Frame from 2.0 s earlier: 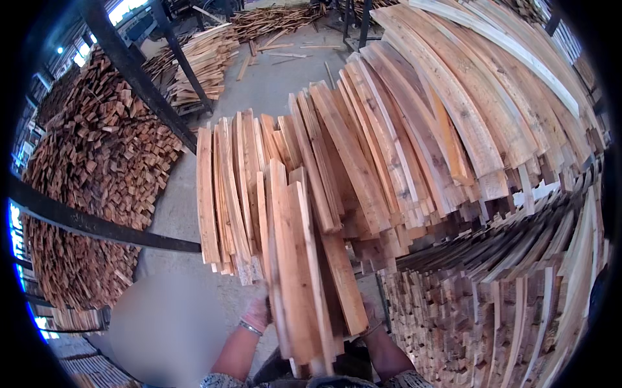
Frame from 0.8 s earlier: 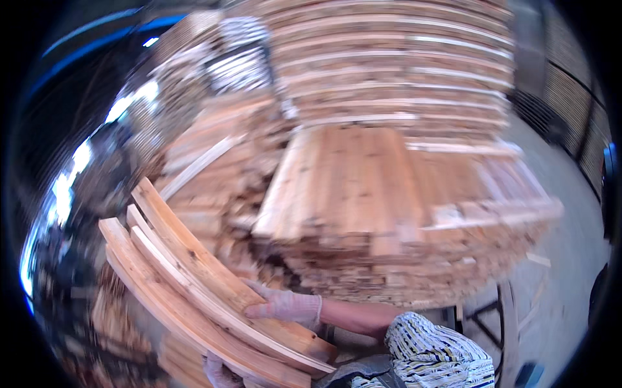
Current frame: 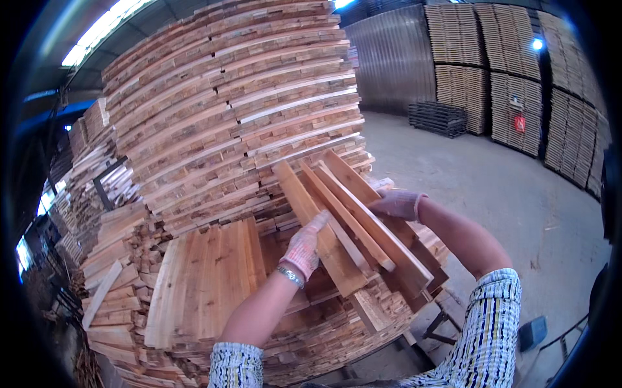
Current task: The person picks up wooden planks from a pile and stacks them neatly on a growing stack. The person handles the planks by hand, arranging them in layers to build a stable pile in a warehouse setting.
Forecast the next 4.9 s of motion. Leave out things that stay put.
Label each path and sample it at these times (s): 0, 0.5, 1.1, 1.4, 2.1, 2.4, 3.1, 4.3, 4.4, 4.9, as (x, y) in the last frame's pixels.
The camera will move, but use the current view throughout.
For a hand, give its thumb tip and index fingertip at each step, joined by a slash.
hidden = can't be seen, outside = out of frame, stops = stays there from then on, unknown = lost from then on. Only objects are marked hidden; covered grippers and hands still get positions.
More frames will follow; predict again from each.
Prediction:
bundle of wooden planks: (355, 228) (354, 216) (352, 213) (352, 213) (352, 213) (352, 213) (380, 211) (374, 206) (374, 206) (391, 215)
wooden plank: hidden (293, 237) (291, 263) (279, 266) (257, 269) (254, 266) (254, 266) hidden hidden hidden
wooden plank: hidden (330, 238) (322, 242) (330, 230) (291, 261) (275, 263) (275, 259) hidden hidden hidden
wooden plank: hidden hidden hidden hidden hidden hidden hidden (338, 241) (318, 246) (303, 253)
left hand: (326, 216)/(326, 218) (298, 231)/(300, 240) (300, 257)/(273, 236) (288, 253)/(264, 231) (259, 251)/(252, 243) (251, 246)/(246, 235) (329, 223)/(328, 224) (267, 249)/(264, 238) (266, 251)/(264, 239) (269, 246)/(268, 235)
right hand: (369, 209)/(371, 206) (389, 200)/(394, 195) (309, 251)/(313, 232) (309, 217)/(310, 206) (282, 252)/(284, 248) (268, 246)/(274, 239) (342, 206)/(346, 198) (317, 224)/(329, 212) (299, 238)/(307, 239) (381, 202)/(387, 191)

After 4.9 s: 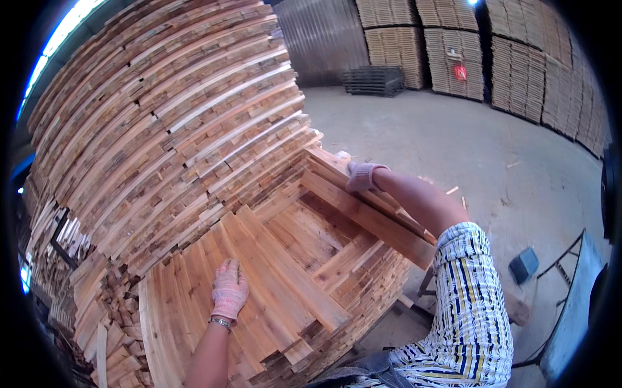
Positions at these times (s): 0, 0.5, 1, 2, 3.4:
bundle of wooden planks: (367, 202) (357, 199) (360, 213) hidden hidden
wooden plank: hidden (322, 235) (282, 254) (282, 254) hidden
right hand: (351, 189)/(354, 174) (295, 232)/(302, 222) (344, 220)/(334, 202) (292, 222)/(295, 213) outside

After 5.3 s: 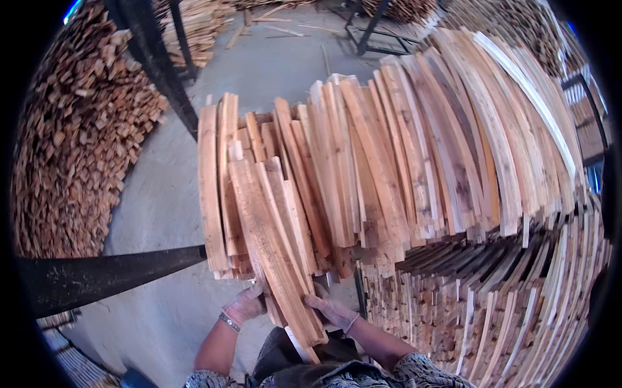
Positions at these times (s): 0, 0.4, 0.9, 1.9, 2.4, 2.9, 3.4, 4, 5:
bundle of wooden planks: (275, 247) (312, 256) (439, 254) hidden hidden hidden (538, 378) stops
left hand: (262, 283)/(280, 281) (299, 271)/(308, 266) (428, 334)/(400, 302) unknown
right hand: (304, 297)/(305, 286) (346, 280)/(324, 277) (457, 378)/(445, 297) unknown

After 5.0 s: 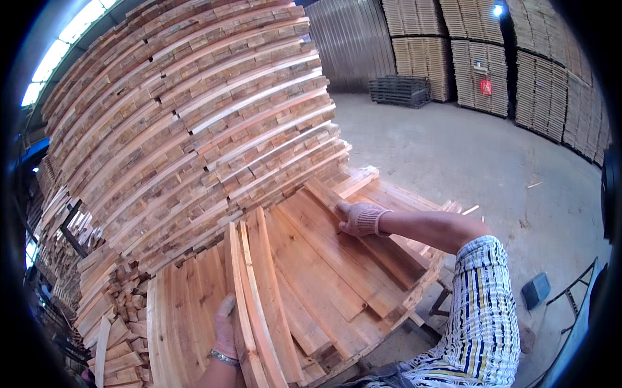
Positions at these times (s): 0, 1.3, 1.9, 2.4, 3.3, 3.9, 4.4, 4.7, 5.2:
bundle of wooden planks: (260, 301) (229, 143) hidden hidden hidden hidden hidden hidden hidden
wooden planks: hidden hidden (401, 200) (389, 211) (402, 191) (417, 200) hidden hidden hidden
wooden plank: hidden hidden (284, 288) (285, 282) (285, 285) (302, 266) (405, 189) (400, 208) hidden
left hand: (231, 296)/(244, 293) (279, 261)/(268, 220) (298, 287)/(268, 268) (298, 281)/(271, 262) (299, 284)/(266, 264) (308, 248)/(290, 235) (295, 275)/(281, 257) (289, 288)/(277, 273) (325, 377)/(316, 359)
right hand: (343, 224)/(344, 208) (294, 268)/(318, 174) (401, 202)/(404, 187) (379, 200)/(376, 199) (393, 190)/(391, 182) (356, 215)/(351, 209) (401, 190)/(394, 176) (392, 195)/(390, 191) (315, 380)/(309, 372)

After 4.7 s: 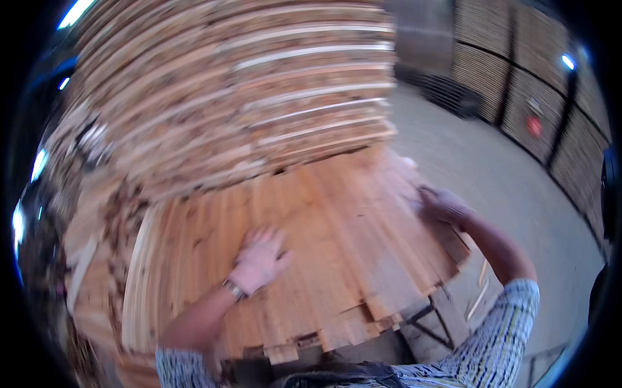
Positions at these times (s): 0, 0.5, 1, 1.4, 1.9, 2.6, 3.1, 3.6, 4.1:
bundle of wooden planks: hidden outside outside outside outside outside outside outside (71, 296)
left hand: (295, 253)/(288, 232) (300, 359)/(297, 336) outside outside outside outside outside outside unknown
right hand: (430, 192)/(428, 188) (291, 360)/(286, 348) outside outside unknown

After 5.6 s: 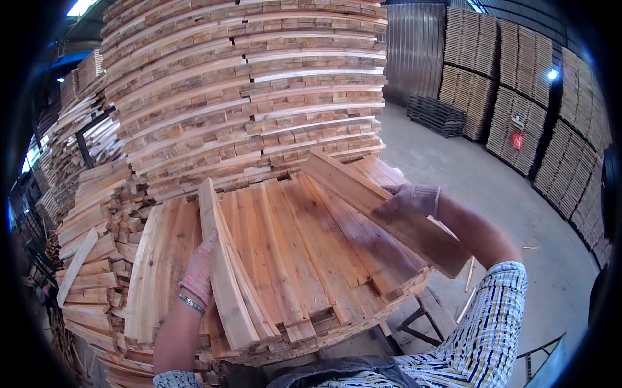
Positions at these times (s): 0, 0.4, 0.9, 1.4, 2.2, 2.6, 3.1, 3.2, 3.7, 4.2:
bundle of wooden planks: (231, 272) (228, 271) (239, 251) (242, 226) (186, 244) (210, 244) (205, 251) (194, 256) (168, 262) (127, 204)
small bunch of wooden planks: (387, 209) (389, 195) (427, 173) (426, 187) (392, 216) (437, 279) (388, 285) (386, 303) (325, 345) (302, 343)
left hand: (216, 230)/(228, 238) (213, 235)/(224, 241) (225, 222)/(235, 226) (234, 214)/(236, 223) (190, 240)/(189, 229) (208, 255)/(201, 218) (209, 260)/(204, 221) (205, 261)/(200, 222) (179, 264)/(175, 225) (131, 224)/(133, 175)
right hand: (377, 213)/(378, 193) (371, 209)/(371, 182) (426, 181)/(416, 161) (414, 174)/(414, 174) (378, 209)/(381, 186) (456, 252)/(470, 248) (416, 266)/(432, 264) (413, 278)/(426, 273) (351, 323)/(376, 316) (313, 334)/(348, 324)

